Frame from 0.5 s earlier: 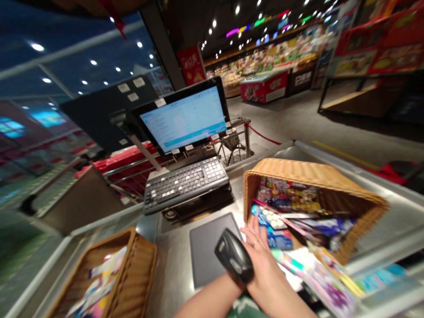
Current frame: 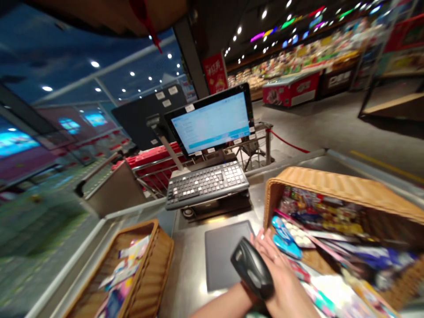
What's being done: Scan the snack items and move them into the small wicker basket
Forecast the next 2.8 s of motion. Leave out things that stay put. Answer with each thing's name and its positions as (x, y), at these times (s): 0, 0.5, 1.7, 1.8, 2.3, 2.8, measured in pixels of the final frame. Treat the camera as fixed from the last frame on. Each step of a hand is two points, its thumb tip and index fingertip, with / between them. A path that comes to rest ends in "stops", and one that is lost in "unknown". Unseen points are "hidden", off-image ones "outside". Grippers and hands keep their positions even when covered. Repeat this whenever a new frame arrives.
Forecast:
black handheld barcode scanner: (252, 268) (247, 270) (247, 273) stops
small red and blue candy pack: (299, 270) (251, 248) (209, 227) (207, 226) (201, 226) (194, 227)
right hand: (250, 272)/(247, 241) (253, 285)/(242, 251) (260, 296)/(241, 259) (261, 295)/(241, 259) (263, 296)/(243, 264) (253, 296)/(239, 262)

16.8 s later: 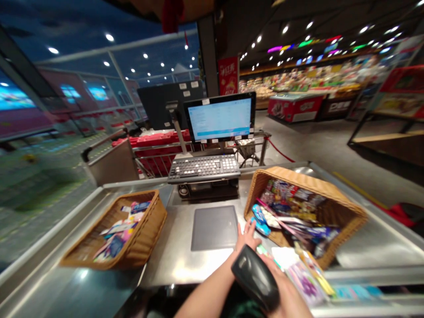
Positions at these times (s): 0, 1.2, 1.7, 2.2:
green and pink candy tube: (264, 253) (262, 249) (230, 218) (214, 210)
left hand: (259, 244)/(262, 244) (253, 249)/(252, 243) (225, 223)/(225, 222) (210, 216)/(211, 214)

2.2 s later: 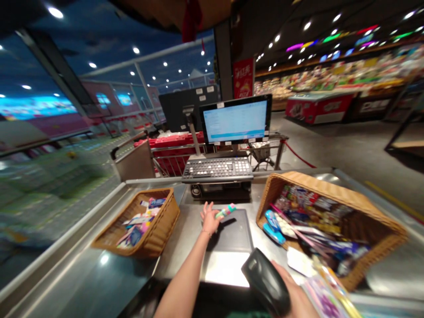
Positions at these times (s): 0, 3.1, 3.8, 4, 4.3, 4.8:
black handheld barcode scanner: (266, 282) (239, 252) (238, 254) (236, 253) (232, 255) (229, 257)
green and pink candy tube: (225, 211) (210, 213) (210, 213) (209, 212) stops
left hand: (221, 217)/(222, 215) (206, 220)/(207, 216) (206, 220)/(206, 217) (205, 219)/(205, 216) (203, 218)/(203, 215) (201, 218)/(201, 215)
right hand: (266, 292)/(256, 263) (247, 265)/(237, 254) (251, 271)/(236, 249) (252, 273)/(235, 247) (250, 277)/(231, 248) (247, 279)/(228, 250)

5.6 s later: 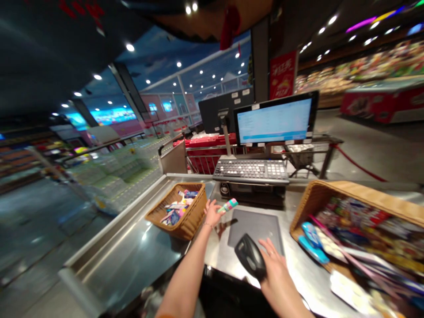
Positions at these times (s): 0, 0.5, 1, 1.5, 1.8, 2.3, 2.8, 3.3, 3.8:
green and pink candy tube: (228, 206) (227, 207) (225, 205) (223, 204) (221, 203) (214, 200) (208, 197) (203, 196) (197, 195)
left hand: (223, 213)/(223, 210) (222, 214)/(222, 210) (221, 212)/(220, 208) (219, 211)/(218, 207) (217, 210)/(216, 206) (210, 207)/(209, 204) (204, 204)/(204, 202) (200, 203)/(199, 200) (195, 203)/(195, 201)

